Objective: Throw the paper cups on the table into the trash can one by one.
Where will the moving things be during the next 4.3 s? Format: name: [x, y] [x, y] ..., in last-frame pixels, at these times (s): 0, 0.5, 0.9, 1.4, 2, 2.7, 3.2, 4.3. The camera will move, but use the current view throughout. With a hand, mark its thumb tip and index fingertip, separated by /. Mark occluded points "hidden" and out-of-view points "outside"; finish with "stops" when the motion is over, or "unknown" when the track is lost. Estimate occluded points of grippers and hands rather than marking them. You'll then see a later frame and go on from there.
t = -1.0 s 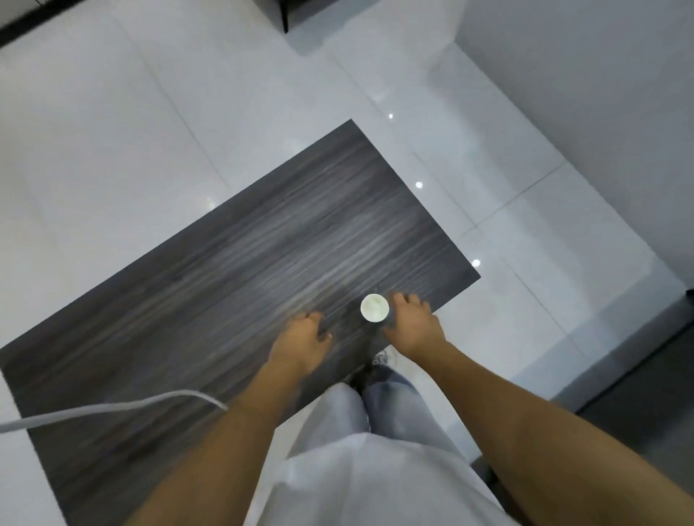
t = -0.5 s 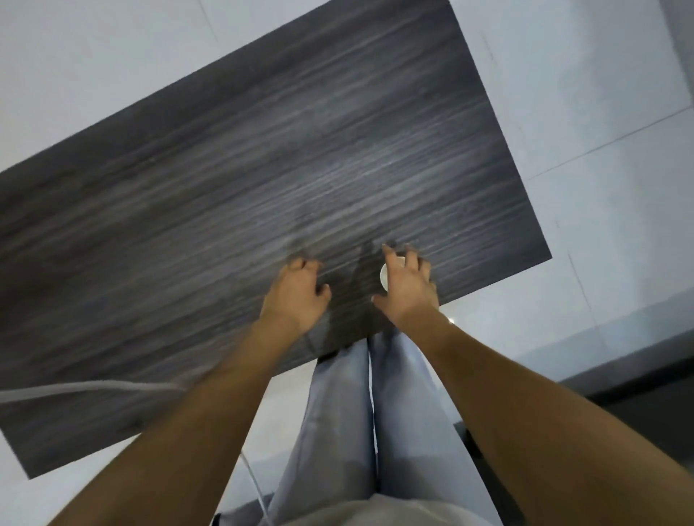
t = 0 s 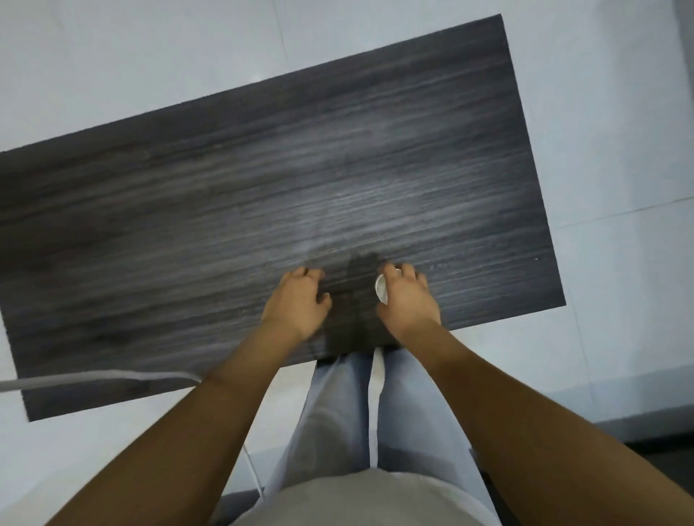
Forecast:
white paper cup: [386, 287] [292, 329] [25, 482] outside outside outside outside outside
left hand: [327, 289]/[321, 269] [215, 383]/[199, 351] outside outside outside outside outside outside
right hand: [385, 302]/[385, 268] [294, 362]/[269, 305] [17, 525]/outside outside outside outside outside outside

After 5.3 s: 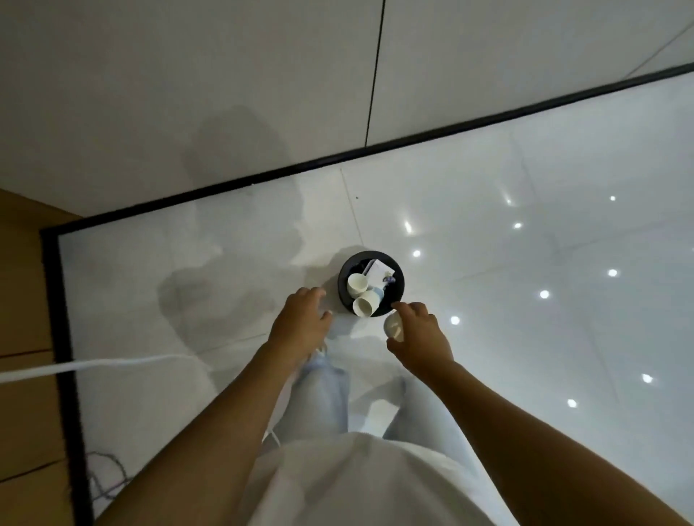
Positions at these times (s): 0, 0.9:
white paper cup: [396, 326] [359, 310]
right hand: [390, 339]/[394, 304] [355, 319]/[361, 299]

